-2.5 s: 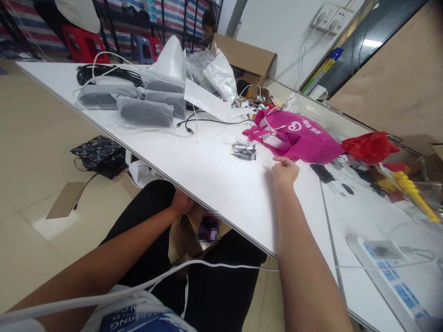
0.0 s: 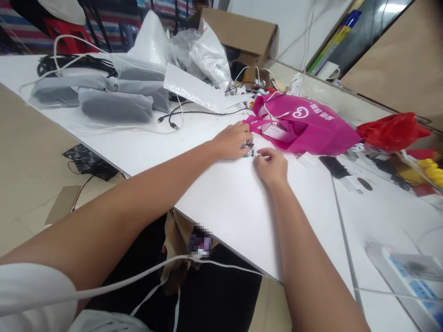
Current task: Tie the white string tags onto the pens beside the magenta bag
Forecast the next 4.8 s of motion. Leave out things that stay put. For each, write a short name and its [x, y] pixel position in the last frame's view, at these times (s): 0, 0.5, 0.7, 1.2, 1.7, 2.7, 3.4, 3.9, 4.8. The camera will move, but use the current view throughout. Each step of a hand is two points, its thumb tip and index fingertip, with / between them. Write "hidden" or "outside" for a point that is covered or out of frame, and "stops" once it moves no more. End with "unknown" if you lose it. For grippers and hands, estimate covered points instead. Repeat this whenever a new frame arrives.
left hand: [247, 148]/[249, 147] [249, 146]/[247, 148] [250, 140]/[252, 140] [261, 135]/[265, 131] [267, 140]/[263, 138] [255, 132]/[249, 143] [256, 133]/[247, 145] [262, 142]/[256, 151] [266, 140]/[261, 150]

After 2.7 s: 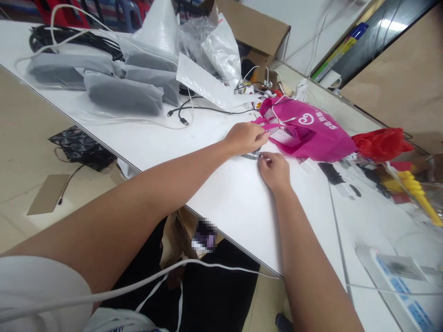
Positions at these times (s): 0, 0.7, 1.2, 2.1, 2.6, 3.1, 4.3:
left hand: [266, 135]/[258, 144] [267, 136]/[256, 147] [273, 145]/[265, 153] [277, 144]/[270, 153] [279, 146]/[271, 156] [282, 145]/[273, 158] [265, 134]/[256, 140]
right hand: [262, 159]/[258, 154] [268, 160]/[264, 160] [271, 156]/[270, 158] [275, 140]/[277, 145] [276, 139]/[281, 148] [282, 139]/[277, 143] [269, 149]/[266, 153]

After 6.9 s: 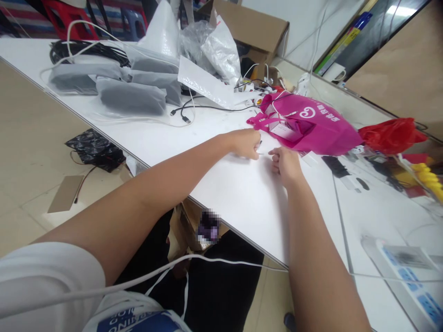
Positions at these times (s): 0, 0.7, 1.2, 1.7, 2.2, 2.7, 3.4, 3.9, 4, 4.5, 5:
gray and black pen: [264, 154] [268, 150] [275, 145] [277, 143] [280, 141] [273, 144] [278, 141] [278, 144] stops
left hand: [251, 160]/[253, 157] [267, 152]/[259, 150] [273, 141]/[261, 148] [275, 147]/[265, 155] [280, 155]/[267, 151] [283, 155]/[270, 157] [292, 145]/[276, 153] [291, 147]/[275, 158] [292, 149]/[273, 160] [293, 146]/[278, 157] [292, 146]/[277, 156]

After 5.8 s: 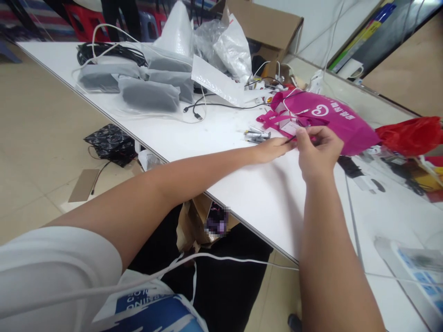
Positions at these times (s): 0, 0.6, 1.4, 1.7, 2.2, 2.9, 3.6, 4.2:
gray and black pen: [291, 139] [294, 137] [293, 137] [295, 138] [307, 139] [320, 133] [308, 133] [304, 134]
left hand: [302, 143]/[288, 153] [304, 138]/[302, 145] [290, 138]/[287, 147] [289, 138]/[287, 146] [286, 138]/[290, 142] [287, 140]/[286, 145] [288, 143]/[288, 146] [288, 143]/[285, 149]
right hand: [298, 125]/[302, 134] [301, 125]/[305, 134] [306, 124]/[298, 141] [300, 131]/[294, 143] [294, 136]/[306, 137] [322, 122]/[312, 129] [304, 121]/[299, 130] [291, 129]/[294, 137]

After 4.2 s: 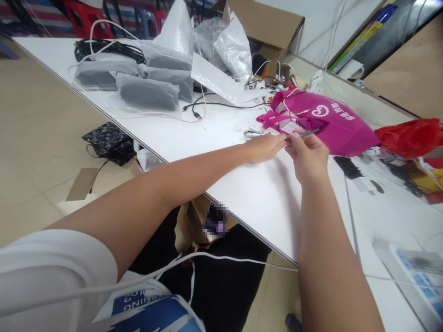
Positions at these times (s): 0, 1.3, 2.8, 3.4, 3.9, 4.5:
gray and black pen: [303, 135] [293, 137] [304, 136] [308, 134] [296, 139] [294, 141]
left hand: [288, 143]/[285, 149] [291, 145]/[291, 143] [294, 142]/[289, 152] [296, 147]/[295, 154] [285, 153]/[280, 160] [286, 152]/[277, 160]
right hand: [291, 129]/[294, 137] [293, 128]/[295, 146] [308, 124]/[303, 142] unknown

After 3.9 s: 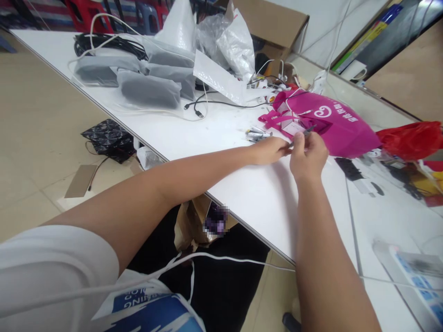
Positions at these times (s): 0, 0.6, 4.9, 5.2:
gray and black pen: [299, 139] [297, 141] [302, 156] [304, 159]
left hand: [287, 153]/[281, 161] [288, 152]/[278, 160] [261, 128]/[263, 136] [264, 135]/[267, 141]
right hand: [296, 131]/[297, 146] [297, 130]/[296, 147] [301, 158]/[306, 156] unknown

